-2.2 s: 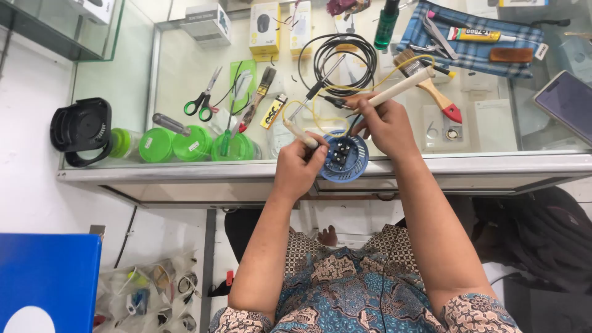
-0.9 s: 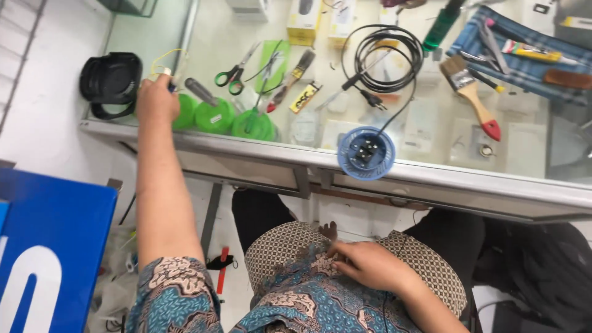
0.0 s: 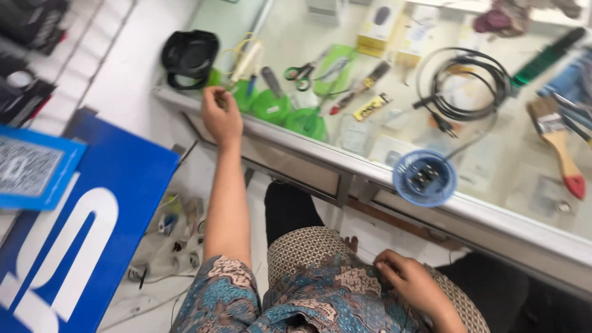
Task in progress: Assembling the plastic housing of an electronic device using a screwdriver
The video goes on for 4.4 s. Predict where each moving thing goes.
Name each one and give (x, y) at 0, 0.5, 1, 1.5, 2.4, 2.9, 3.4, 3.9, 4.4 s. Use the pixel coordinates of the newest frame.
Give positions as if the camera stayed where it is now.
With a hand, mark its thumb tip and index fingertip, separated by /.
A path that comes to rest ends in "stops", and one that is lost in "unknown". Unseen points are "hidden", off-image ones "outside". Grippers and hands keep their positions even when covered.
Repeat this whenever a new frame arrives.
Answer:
black vented housing cover: (190, 54) (193, 47) (213, 43) (366, 165) (377, 147) stops
black open housing frame: (185, 79) (185, 79) (185, 79) (185, 79) (192, 60) (188, 41) (383, 126) (455, 154) (576, 169)
left hand: (225, 96)/(223, 92) (207, 75)/(205, 63) (235, 90)/(233, 89) (331, 193)/(337, 193) (213, 77)/(195, 65) (199, 80)/(199, 77) (353, 161)/(363, 158) (412, 202)/(426, 198) (380, 185)/(383, 179)
right hand: (378, 266)/(376, 270) (392, 249)/(390, 253) (409, 253)/(404, 250) (410, 208)/(476, 170) (420, 189)/(483, 152) (428, 188)/(505, 152) (426, 187)/(513, 151) (496, 205)/(504, 183) outside

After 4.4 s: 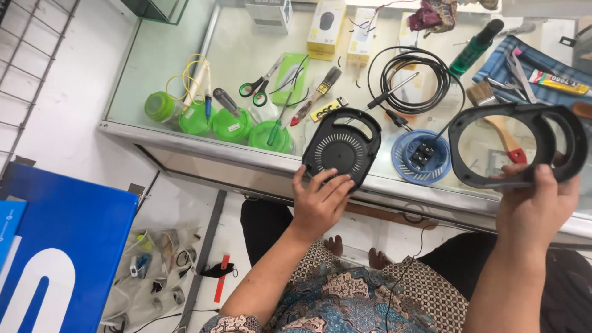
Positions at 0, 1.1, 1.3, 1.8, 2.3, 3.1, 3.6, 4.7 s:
black vented housing cover: (340, 151) (156, 111) (161, 111) stops
black open housing frame: (516, 146) (492, 143) (496, 142) (397, 112) (392, 122) (455, 163) (440, 165) (449, 166)
round blue socket hub: (421, 156) (421, 156) (421, 156) (421, 156) (436, 156) (419, 183) (414, 189) (421, 187)
left hand: (351, 189)/(352, 183) (176, 143)/(163, 124) (248, 157)/(251, 147) (326, 124)/(341, 118) (329, 134)/(339, 126) (385, 180)/(386, 165) (371, 183)/(372, 166) (382, 189)/(378, 167)
right hand: (537, 167)/(551, 155) (522, 157)/(525, 137) (512, 158)/(517, 146) (449, 154)/(484, 127) (425, 174)/(477, 132) (412, 205)/(465, 158) (406, 209)/(455, 163) (401, 211)/(459, 172)

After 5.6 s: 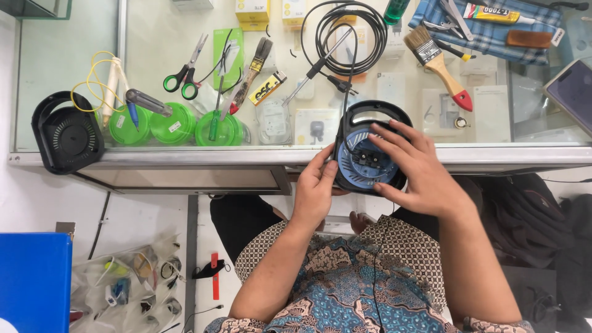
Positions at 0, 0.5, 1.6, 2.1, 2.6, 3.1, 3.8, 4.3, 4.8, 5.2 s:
black open housing frame: (372, 146) (380, 132) (377, 130) (378, 131) (379, 132) (379, 130) (376, 132) (376, 139) (379, 145) (377, 144)
round blue socket hub: (368, 157) (378, 145) (376, 144) (376, 145) (377, 145) (376, 142) (376, 144) (372, 149) (374, 156) (374, 155)
coiled black power cord: (349, 39) (349, 39) (349, 39) (349, 39) (348, 17) stops
slim metal tool with black grip: (315, 68) (315, 68) (315, 68) (315, 68) (324, 37) (290, 44) stops
left hand: (329, 161)/(332, 144) (341, 135)/(351, 109) (348, 132)/(342, 110) (333, 100)/(343, 93) (360, 79)/(323, 39) (354, 145)/(349, 103) (361, 176)/(334, 138) (343, 176)/(331, 137) (343, 182)/(331, 145) (345, 184)/(332, 146)
right hand: (371, 187)/(368, 138) (367, 184)/(374, 120) (365, 180)/(373, 120) (363, 181)/(374, 120) (368, 183)/(377, 122) (370, 165)/(384, 110) (378, 168)/(381, 116) (380, 174)/(379, 120) (381, 180)/(398, 129) (381, 179)/(387, 133)

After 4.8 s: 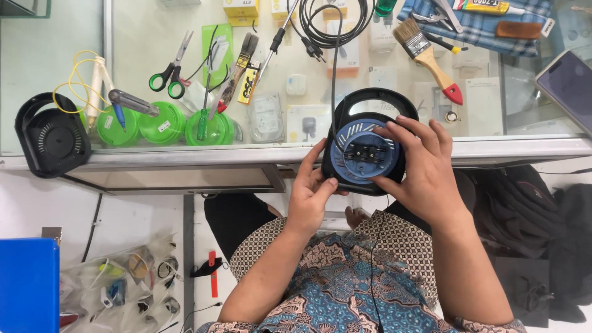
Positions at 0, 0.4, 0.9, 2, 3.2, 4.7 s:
black open housing frame: (369, 141) (367, 140) (364, 135) (383, 109) (337, 88) (362, 118)
round blue socket hub: (364, 152) (363, 151) (360, 145) (375, 120) (333, 101) (354, 128)
left hand: (335, 179)/(321, 141) (336, 180)/(322, 143) (332, 176)/(316, 140) (355, 152)/(335, 111) (308, 126)/(306, 115) (329, 160)/(350, 139)
right hand: (371, 176)/(387, 124) (371, 175)/(376, 129) (411, 135)/(427, 102) (396, 115)/(406, 93) (374, 100)/(402, 57) (366, 112)/(396, 87)

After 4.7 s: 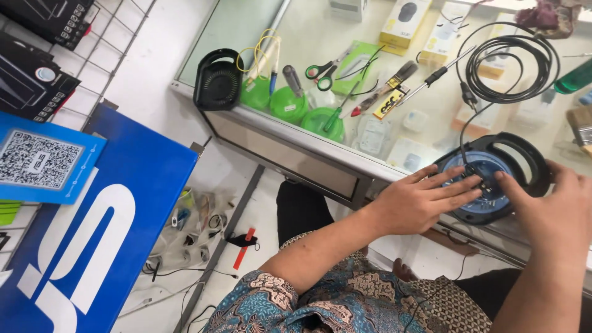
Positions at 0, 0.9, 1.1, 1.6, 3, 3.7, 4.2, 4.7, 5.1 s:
black vented housing cover: (218, 80) (218, 81) (209, 97) (426, 137) (500, 182) (503, 169) (504, 174) (499, 175) (513, 173)
black open housing frame: (490, 178) (486, 174) (486, 174) (486, 174) hidden hidden hidden hidden (532, 146)
left hand: (441, 201)/(478, 191) (215, 103)/(224, 107) (219, 126)/(223, 131) (386, 160)/(391, 158) (461, 205)/(479, 167) (458, 203)/(449, 150) (454, 190)/(449, 156) (476, 236)/(468, 152) (492, 233)/(487, 150)
right hand: (502, 174)/(548, 164) (562, 172)/(567, 164) (564, 177)/(572, 165) (580, 183)/(576, 172) (538, 182)/(558, 168) (546, 180)/(568, 158) (546, 177)/(568, 164) (551, 182)/(566, 165) (565, 188)/(586, 165)

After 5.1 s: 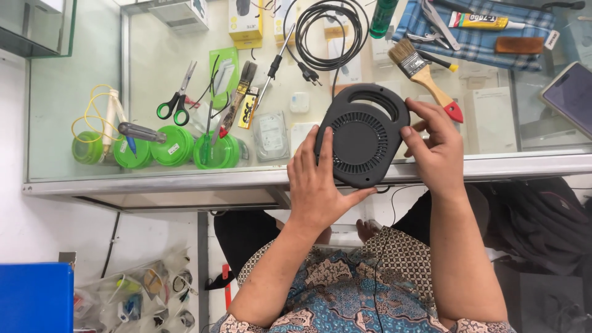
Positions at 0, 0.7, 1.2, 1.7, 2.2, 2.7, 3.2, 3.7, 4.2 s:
black vented housing cover: (361, 136) (287, 113) (290, 116) (292, 125) (269, 107) (205, 106) (238, 104) (246, 109) (272, 110)
black open housing frame: (372, 100) (362, 138) (366, 138) (367, 138) (360, 138) stops
left hand: (375, 192)/(328, 128) (245, 162)/(284, 130) (244, 163)/(309, 137) (244, 169)/(305, 140) (287, 178)/(247, 112) (213, 167)/(209, 130) (243, 166)/(224, 116) (249, 172)/(230, 118) (290, 173)/(250, 115)
right hand: (406, 127)/(411, 100) (405, 124)/(407, 103) (404, 127)/(403, 109) (405, 127)/(402, 110) (417, 125)/(408, 115) (575, 166)/(573, 159) (466, 141)/(465, 134) (461, 133)/(464, 136) (449, 154)/(448, 152)

